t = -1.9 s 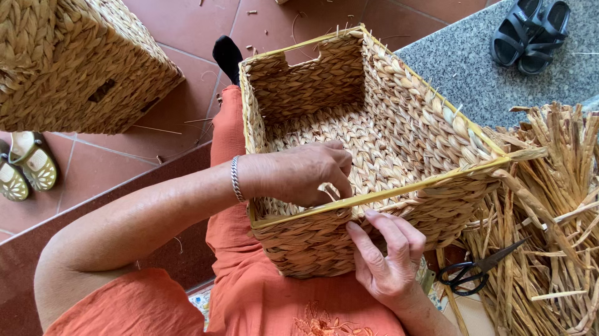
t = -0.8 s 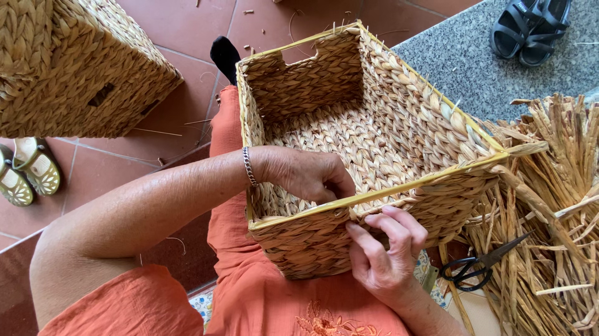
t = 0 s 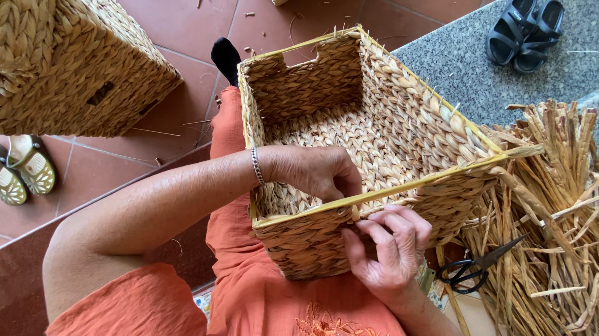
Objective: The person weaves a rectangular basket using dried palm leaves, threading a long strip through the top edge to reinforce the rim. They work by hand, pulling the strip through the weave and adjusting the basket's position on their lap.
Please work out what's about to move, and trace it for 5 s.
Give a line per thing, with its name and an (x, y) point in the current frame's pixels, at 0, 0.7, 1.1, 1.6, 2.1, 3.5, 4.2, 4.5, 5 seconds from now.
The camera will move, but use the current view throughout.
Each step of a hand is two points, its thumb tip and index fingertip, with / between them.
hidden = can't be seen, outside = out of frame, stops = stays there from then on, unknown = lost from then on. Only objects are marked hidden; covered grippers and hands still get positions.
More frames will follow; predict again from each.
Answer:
short dried palm strip: (355, 214) (346, 240) (361, 225) (357, 210) (356, 212) (354, 212) (352, 218) (351, 227) (344, 226)
left hand: (348, 215)/(357, 209) (330, 232)/(369, 195) (334, 229)/(371, 198) (350, 203)/(356, 203) (343, 200)/(344, 196) (341, 207)/(342, 202) (340, 211)/(348, 212) (359, 201)/(376, 189) (335, 224)/(370, 193)
right hand: (350, 224)/(362, 222) (346, 250)/(351, 253) (363, 234)/(372, 230) (357, 234)/(373, 233) (356, 233)/(354, 221) (356, 231)/(359, 221) (348, 225)/(360, 224) (351, 231)/(361, 234) (335, 245)/(338, 237)

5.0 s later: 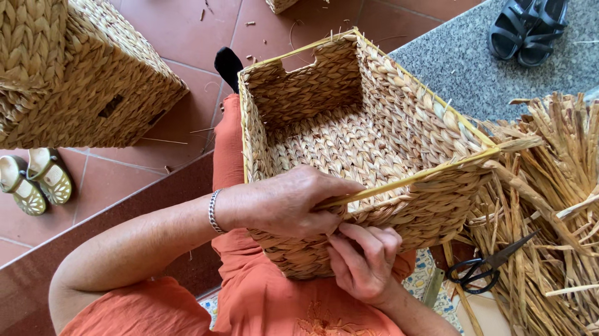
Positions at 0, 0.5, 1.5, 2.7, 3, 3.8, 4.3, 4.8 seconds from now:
rectangular woven basket with yellow rim frame: (356, 154) (357, 151) (336, 177) (350, 216) (354, 235) (354, 235) (356, 190) (368, 183)
long dried palm strip: (520, 144) (520, 144) (520, 144) (570, 183) outside (478, 76) outside (351, 2)
left hand: (329, 223)/(363, 190) (311, 227)/(347, 187) (308, 228)/(323, 208) (521, 238)/(566, 189) outside (460, 109)/(445, 121) outside outside
right hand: (333, 244)/(334, 236) (341, 235)/(335, 221) (424, 224)/(459, 204) (494, 197)/(480, 189) (473, 221)/(462, 204) outside (448, 188)/(459, 153) (476, 188)/(478, 173)

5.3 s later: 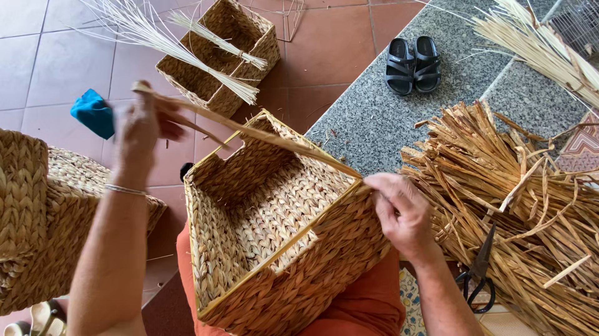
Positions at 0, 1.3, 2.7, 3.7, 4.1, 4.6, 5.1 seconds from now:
long dried palm strip: (220, 119) (359, 109) (363, 115) (364, 147) (383, 237) (386, 253) (374, 236)
left hand: (143, 77)/(172, 104) (342, 188)/(347, 189) (347, 192)/(352, 189) (351, 192)/(347, 181) (352, 198)/(351, 181) (354, 205)/(350, 189) (350, 203)/(352, 190)
right hand: (378, 192)/(369, 183) (367, 210)/(358, 199) (366, 207)/(367, 203) (405, 302)/(403, 297) outside (449, 332)/(452, 324) (399, 258)/(395, 237)

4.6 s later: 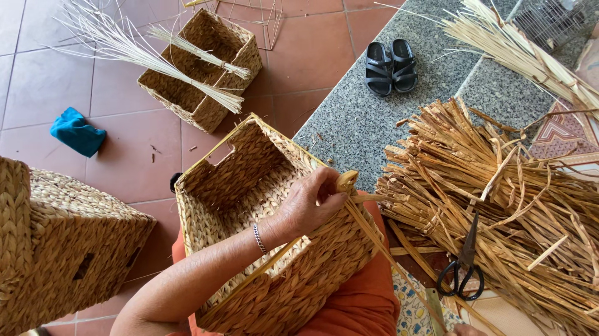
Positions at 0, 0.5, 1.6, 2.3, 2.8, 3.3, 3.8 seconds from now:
rectangular woven basket with yellow rim frame: (273, 229) (269, 221) (275, 212) (272, 221) (274, 220) (273, 213) (274, 202)
long dried palm strip: (379, 243) (364, 225) (389, 233) (422, 206) (428, 209) (241, 148) (206, 113)
left hand: (343, 196)/(338, 181) (339, 193)/(339, 181) (342, 199)/(353, 180) (352, 192)/(351, 180) (343, 190)/(356, 169) (269, 127)/(284, 130) (149, 90)/(133, 76)
right hand: (446, 316)/(448, 309) (390, 245)/(386, 226) (406, 244)/(402, 266) (360, 190)/(374, 176) (369, 195)/(380, 186) (346, 181)/(344, 166) (341, 171)/(343, 156)

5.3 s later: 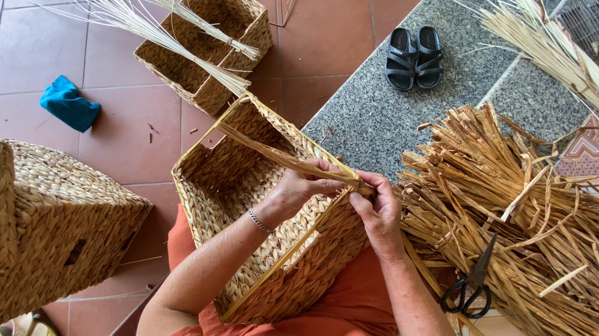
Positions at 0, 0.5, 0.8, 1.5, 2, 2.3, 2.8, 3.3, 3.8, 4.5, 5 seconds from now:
long dried palm strip: (267, 151) (267, 151) (291, 145) (383, 244) (375, 246) (368, 234) (356, 248) (316, 226) (258, 148) (261, 150) (278, 154)
left hand: (338, 182)/(339, 177) (344, 185)/(344, 182) (344, 188)/(351, 175) (344, 191)/(350, 178) (347, 199)/(350, 185) (344, 202)/(334, 195) (342, 210)/(346, 189) (311, 176)/(322, 178) (229, 126)/(200, 108) (212, 120)/(218, 128) (316, 173)/(320, 175)
right hand: (354, 195)/(357, 175) (349, 197)/(357, 193) (376, 213)/(376, 218) (437, 315)/(440, 306) (398, 276)/(398, 254) (360, 225)/(365, 239) (354, 252)/(352, 261) (354, 196)/(353, 174) (347, 203)/(359, 173) stops

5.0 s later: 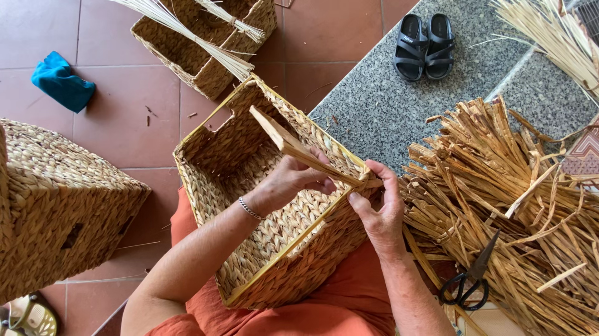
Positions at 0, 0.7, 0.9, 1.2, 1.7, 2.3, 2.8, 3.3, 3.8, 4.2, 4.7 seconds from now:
long dried palm strip: (285, 145) (285, 140) (287, 137) (292, 137) (293, 155) (368, 249) (368, 256) (360, 244) (360, 250) (264, 198) (260, 125)
left hand: (324, 166)/(328, 168) (341, 185)/(333, 174) (343, 187)/(332, 171) (347, 186)/(345, 172) (343, 180)/(347, 175) (341, 191)/(342, 180) (345, 193)/(346, 187) (334, 199)/(332, 200) (340, 209)/(336, 202) (324, 174)/(328, 188) (245, 108)/(218, 91)
right hand: (352, 196)/(368, 165) (352, 196)/(367, 165) (353, 196)/(371, 164) (348, 199)/(372, 170) (362, 216)/(367, 222) (409, 321)/(419, 323) (386, 284)/(390, 254) (354, 239)/(365, 256) (365, 266)/(362, 279) (353, 191)/(363, 160) (342, 203)/(369, 160)

